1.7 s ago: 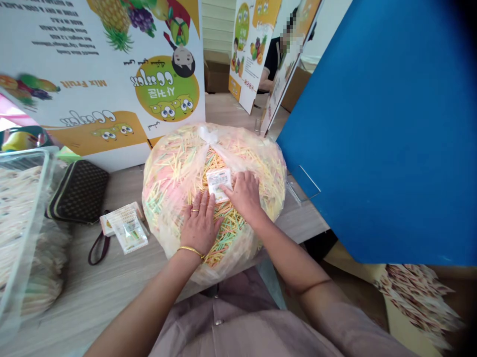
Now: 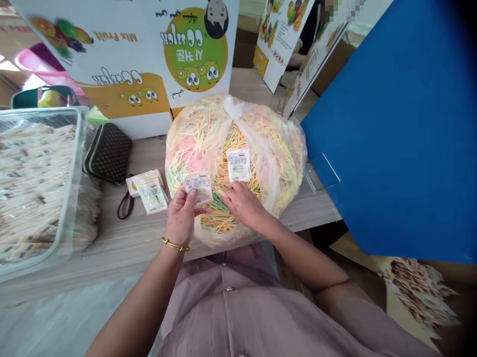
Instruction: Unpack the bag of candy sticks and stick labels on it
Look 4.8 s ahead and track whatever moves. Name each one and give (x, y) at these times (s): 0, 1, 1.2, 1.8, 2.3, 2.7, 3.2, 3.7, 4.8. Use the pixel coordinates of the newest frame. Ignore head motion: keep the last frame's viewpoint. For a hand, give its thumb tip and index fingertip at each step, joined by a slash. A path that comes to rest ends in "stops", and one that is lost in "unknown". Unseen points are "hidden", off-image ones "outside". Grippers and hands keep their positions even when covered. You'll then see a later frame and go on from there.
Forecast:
small printed candy packet: (198, 187) (224, 193) (223, 193) (227, 196) (226, 195) (226, 200) (225, 194) (226, 195) (220, 198)
bunch of candy sticks: hidden (226, 191) (239, 180) (245, 168) (237, 177) (228, 189) hidden hidden hidden
left hand: (201, 189)/(200, 187) (221, 197)/(221, 197) (220, 198)/(221, 197) (224, 201)/(225, 198) (223, 199)/(226, 196) (220, 198)/(223, 195) (224, 202)/(228, 198) (225, 204)/(228, 193) (223, 205)/(221, 195)
right hand: (222, 196)/(223, 201) (225, 196)/(224, 191) (229, 178)/(233, 189) (246, 156)/(223, 178) (228, 168)/(223, 185) (225, 179)/(217, 181) (230, 187)/(227, 192) (234, 178)/(231, 176) (237, 186)/(241, 186)

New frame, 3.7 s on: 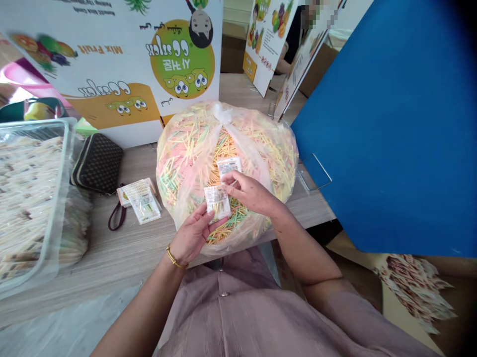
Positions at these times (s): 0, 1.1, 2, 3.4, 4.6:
small printed candy packet: (218, 201) (213, 205) (143, 201) (146, 206) (146, 206)
small printed candy packet: hidden hidden (230, 174) (186, 193) (207, 201)
left hand: (217, 210)/(220, 199) (215, 212)/(214, 201) (145, 208)/(131, 207) (183, 196)/(186, 192) (204, 204)/(205, 206)
right hand: (225, 184)/(223, 182) (229, 191)/(233, 191) (233, 178)/(241, 174) (218, 210)/(215, 213) unknown

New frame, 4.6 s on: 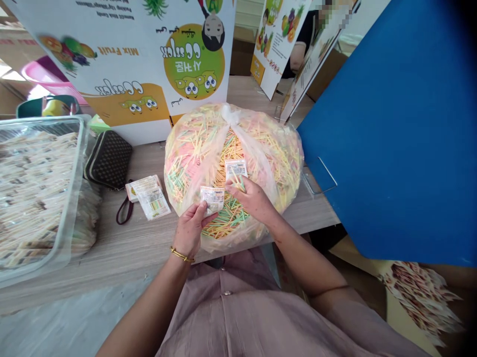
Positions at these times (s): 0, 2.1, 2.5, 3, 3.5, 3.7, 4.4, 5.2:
small printed candy packet: (212, 199) (222, 199) (223, 200) (219, 200) (220, 203) (220, 204) (218, 202) (147, 197)
bunch of candy sticks: hidden (242, 165) (247, 158) (230, 185) (219, 186) hidden hidden hidden
left hand: (210, 201)/(211, 204) (217, 207)/(217, 205) (220, 207)/(219, 207) (217, 207)/(218, 205) (216, 206)/(218, 204) (216, 206)/(219, 205) (220, 212)/(220, 201) (151, 205)/(151, 207)

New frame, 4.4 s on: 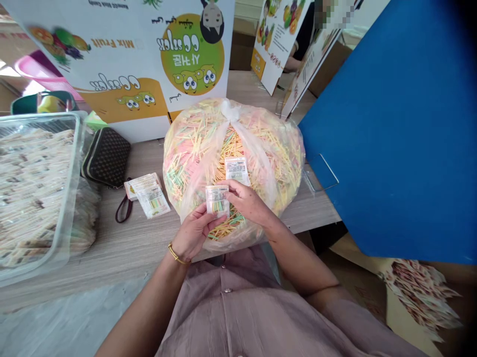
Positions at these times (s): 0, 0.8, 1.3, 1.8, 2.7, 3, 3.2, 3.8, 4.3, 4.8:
small printed candy packet: (218, 200) (146, 195) (151, 198) (155, 202) stops
small printed candy packet: hidden (237, 172) (242, 169) (205, 196) (194, 197) (194, 195) (197, 195) (205, 198) (209, 197) (214, 200)
bunch of candy sticks: hidden hidden hidden hidden (224, 199) (230, 196) (226, 197) (233, 183) (233, 186) (221, 196)
left hand: (220, 211)/(220, 199) (150, 203)/(150, 205) (156, 203)/(139, 202) (204, 196)/(204, 191) (193, 197)/(195, 193) (194, 197)/(196, 193) (195, 198)/(198, 194) (204, 200)/(204, 203) (209, 202)/(210, 202) (210, 203)/(211, 205)
right hand: (220, 193)/(216, 192) (246, 175)/(246, 175) (250, 170)/(250, 177) (219, 200)/(223, 207) (225, 207)/(221, 204) (225, 202)/(222, 198) (221, 200)/(220, 201) (223, 184)/(221, 187) (222, 187)/(221, 186) (217, 194)/(219, 197)

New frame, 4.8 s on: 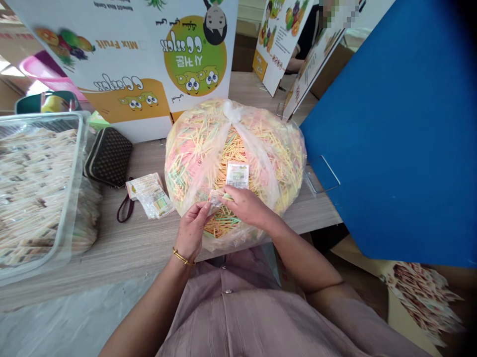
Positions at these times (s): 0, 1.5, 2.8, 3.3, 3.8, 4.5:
small printed candy packet: (215, 200) (210, 198) (213, 202) (209, 203) (184, 203) (159, 203)
left hand: (212, 203)/(213, 205) (205, 200)/(208, 193) (219, 209)/(219, 201) (213, 208)/(214, 199) unknown
right hand: (219, 194)/(221, 197) (226, 188)/(226, 194) (219, 187)/(211, 188) (212, 198)/(204, 187) (243, 175)/(238, 176) (250, 177)/(252, 181)

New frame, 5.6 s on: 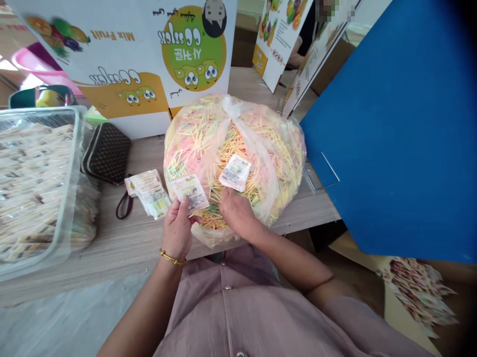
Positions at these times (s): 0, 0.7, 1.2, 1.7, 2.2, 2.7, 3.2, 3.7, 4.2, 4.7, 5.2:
small printed candy packet: (190, 193) (200, 197) (204, 194) (201, 196) (198, 195) (201, 196) (207, 199) (213, 207) (212, 196) (211, 205) (212, 197)
bunch of candy sticks: hidden hidden hidden hidden hidden (225, 192) (228, 183) (219, 193) (222, 202) (224, 194) (233, 185)
left hand: (191, 196)/(193, 192) (201, 197)/(202, 192) (203, 196)/(206, 195) (200, 197)/(202, 195) (199, 197)/(201, 194) (202, 197)/(204, 196) (207, 199)/(208, 201) (219, 209)/(217, 207) (206, 197)/(199, 199) (211, 199)/(210, 201) (211, 198)/(213, 199)
right hand: (222, 201)/(223, 196) (225, 188)/(224, 188) (226, 178)/(226, 189) (232, 201)/(232, 198) (221, 204)/(221, 197) (219, 195)/(220, 199) (223, 179)/(223, 184) (217, 196)/(216, 192) (217, 202)/(218, 199) (216, 198)/(219, 196) (223, 189)/(225, 186)

